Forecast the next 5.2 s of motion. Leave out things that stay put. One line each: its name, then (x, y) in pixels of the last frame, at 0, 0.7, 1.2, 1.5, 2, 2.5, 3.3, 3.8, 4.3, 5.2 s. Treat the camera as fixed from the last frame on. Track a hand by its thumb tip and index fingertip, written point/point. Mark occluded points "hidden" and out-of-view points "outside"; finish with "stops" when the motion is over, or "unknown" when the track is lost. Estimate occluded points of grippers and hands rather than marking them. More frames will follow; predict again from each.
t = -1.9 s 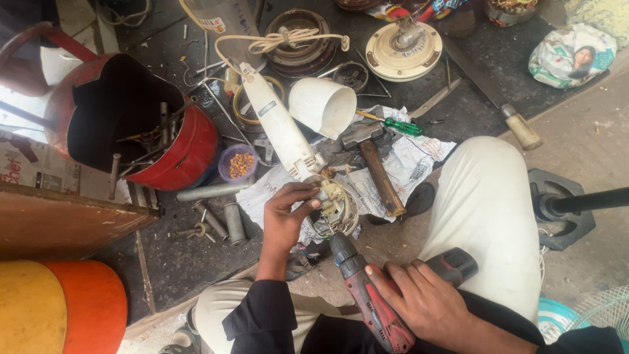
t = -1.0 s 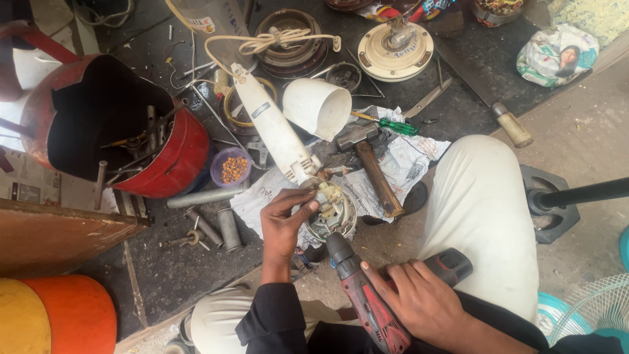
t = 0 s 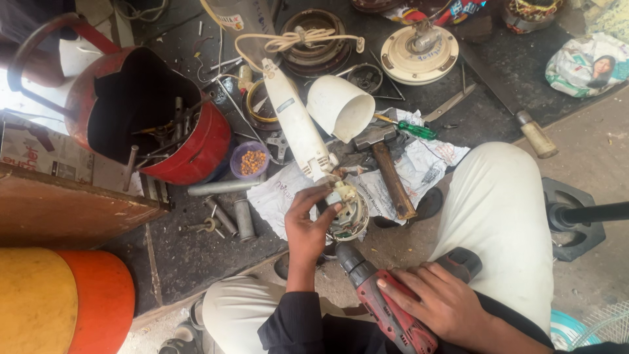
red and black cordless drill: (393, 307) (395, 298) (383, 269) (406, 281) (497, 188) (477, 127) (463, 120) stops
left hand: (339, 208)/(332, 192) (343, 206)/(335, 191) (354, 201)/(343, 184) (350, 204)/(341, 187) (344, 214)/(329, 190) (339, 226)/(320, 202) (341, 219)/(327, 196) (339, 216)/(325, 194) (341, 219)/(324, 196) (339, 219)/(330, 197)
right hand: (404, 306)/(384, 276) (400, 298)/(387, 275) (395, 264)/(392, 254) (420, 280)/(422, 260) (507, 187)/(486, 154) (477, 139)/(462, 99) (459, 131)/(471, 96) unknown

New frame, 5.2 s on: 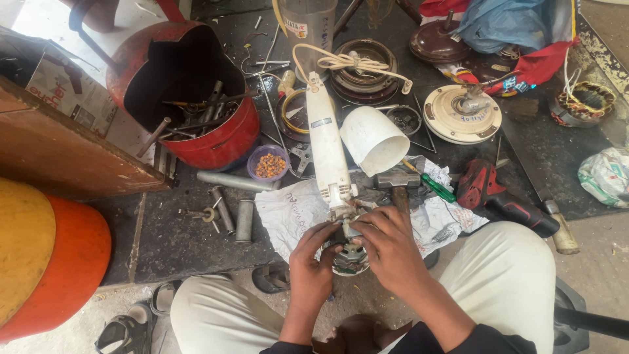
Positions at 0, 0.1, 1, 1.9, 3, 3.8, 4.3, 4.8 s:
white vented motor cover: (374, 141) (374, 141) (374, 141) (374, 141) (374, 141) (374, 141) (423, 144) (355, 195)
white fan arm with motor and cord: (333, 176) (333, 176) (333, 176) (333, 177) (331, 177) (332, 176) (332, 176) (325, 139)
left hand: (339, 249)/(337, 224) (338, 249)/(337, 224) (347, 247)/(339, 222) (328, 252)/(312, 220) (336, 267)/(324, 246) (316, 271)/(306, 252) (330, 273)/(323, 251) (374, 241)/(310, 152)
right hand: (362, 241)/(355, 225) (363, 241)/(354, 225) (358, 242)/(360, 211) (374, 244)/(378, 215) (382, 259)/(382, 244) (418, 145)/(399, 158) (414, 216)/(409, 200) (362, 275)/(355, 260)

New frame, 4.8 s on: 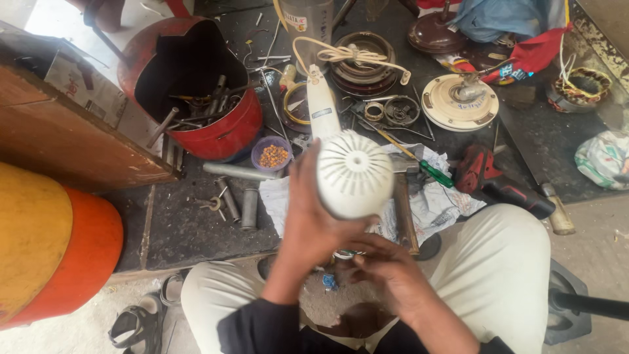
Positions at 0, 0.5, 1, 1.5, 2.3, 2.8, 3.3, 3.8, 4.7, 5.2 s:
white vented motor cover: (354, 177) (366, 203) (356, 214) (353, 217) (364, 217) (357, 222) (355, 223) (354, 218) (348, 220) (362, 260)
white fan arm with motor and cord: (326, 130) (332, 160) (333, 163) (333, 163) (335, 165) (343, 166) (341, 166) (338, 166) (335, 165) (344, 183)
left hand: (373, 222)/(311, 138) (373, 242)/(342, 168) (331, 249)/(321, 230) (331, 248)/(329, 239) (329, 249)/(326, 246) (332, 249)/(331, 244) (351, 266)/(340, 248) (350, 264)/(344, 250) (329, 247)/(342, 245) (335, 245)/(356, 239)
right hand: (364, 259)/(357, 246) (375, 244)/(382, 173) (367, 249)/(359, 174) (365, 260)/(344, 187) (393, 250)/(365, 185) (386, 253)/(355, 192) (377, 258)/(348, 191) (377, 255)/(348, 190) (369, 261)/(332, 188) (372, 298)/(369, 221)

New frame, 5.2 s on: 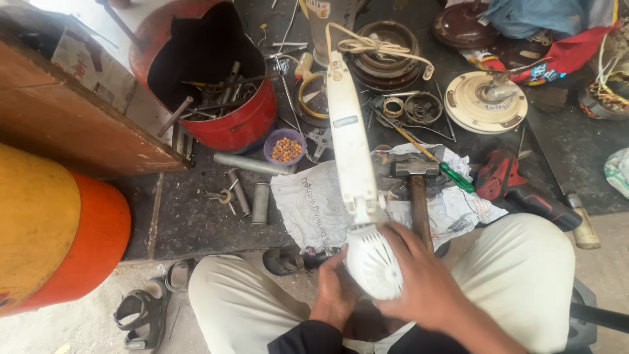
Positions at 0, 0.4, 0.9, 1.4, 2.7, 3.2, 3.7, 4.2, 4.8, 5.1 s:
white vented motor cover: (374, 263) (380, 286) (381, 288) (380, 284) (388, 231) (381, 232) (366, 228) (358, 228) (337, 219) (343, 220)
white fan arm with motor and cord: (357, 180) (377, 201) (371, 203) (362, 203) (363, 170) (355, 171) (345, 170) (342, 167) (328, 161) (333, 160)
left hand: (344, 244)/(365, 238) (346, 245)/(367, 245) (346, 248)/(374, 247) (343, 250)/(373, 248) (367, 255)/(362, 235) (361, 257)/(354, 239) (376, 272)/(343, 235) (367, 271)/(340, 236) (340, 265)/(330, 234) (315, 241)/(325, 228)
right hand: (382, 301)/(383, 223) (386, 333)/(393, 269) (366, 328)/(395, 262) (368, 323)/(393, 259) (390, 228)/(405, 180) (389, 225)/(400, 182) (367, 221)/(384, 180) (354, 228)/(374, 178) (343, 246)/(343, 172) (349, 250)/(355, 175)

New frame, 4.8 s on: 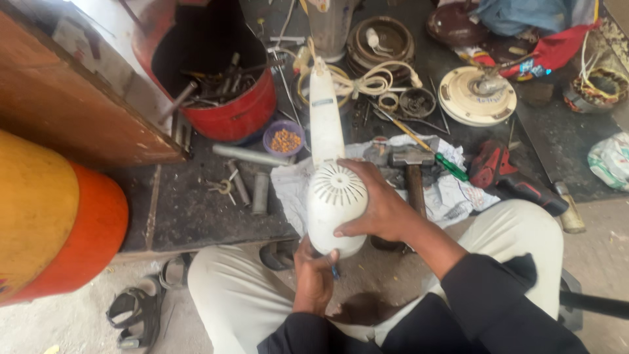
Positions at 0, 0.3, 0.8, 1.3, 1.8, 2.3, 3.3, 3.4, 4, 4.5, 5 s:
white vented motor cover: (337, 207) (342, 209) (351, 212) (346, 209) (324, 207) (335, 207) (346, 262) (350, 263) (350, 255) (351, 256) (355, 255)
white fan arm with motor and cord: (327, 152) (331, 152) (335, 153) (332, 152) (324, 147) (327, 147) (342, 181) (345, 181) (335, 177) stops
left hand: (338, 255)/(328, 225) (314, 232)/(323, 219) (313, 231)/(323, 223) (311, 231)/(324, 221) (297, 231)/(315, 216) (297, 224)/(324, 216) (314, 241)/(333, 238) (318, 242)/(329, 237) (315, 239)/(338, 237) stops

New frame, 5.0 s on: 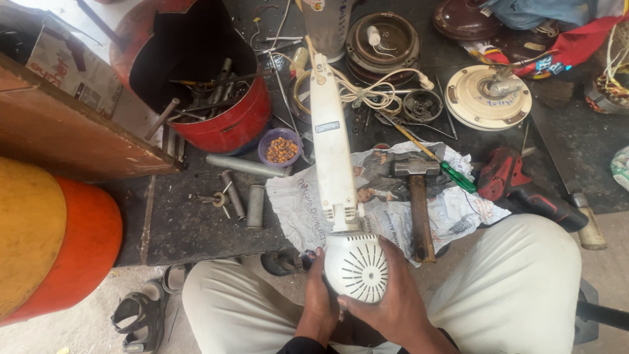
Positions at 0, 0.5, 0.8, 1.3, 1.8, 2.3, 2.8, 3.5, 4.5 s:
left hand: (319, 250)/(343, 248) (320, 244)/(343, 242) (319, 243)/(343, 240) (319, 243)/(342, 241) (318, 242)/(343, 238) (317, 243)/(342, 240) (317, 243)/(344, 240) (318, 242)/(343, 239) (318, 241)/(350, 237)

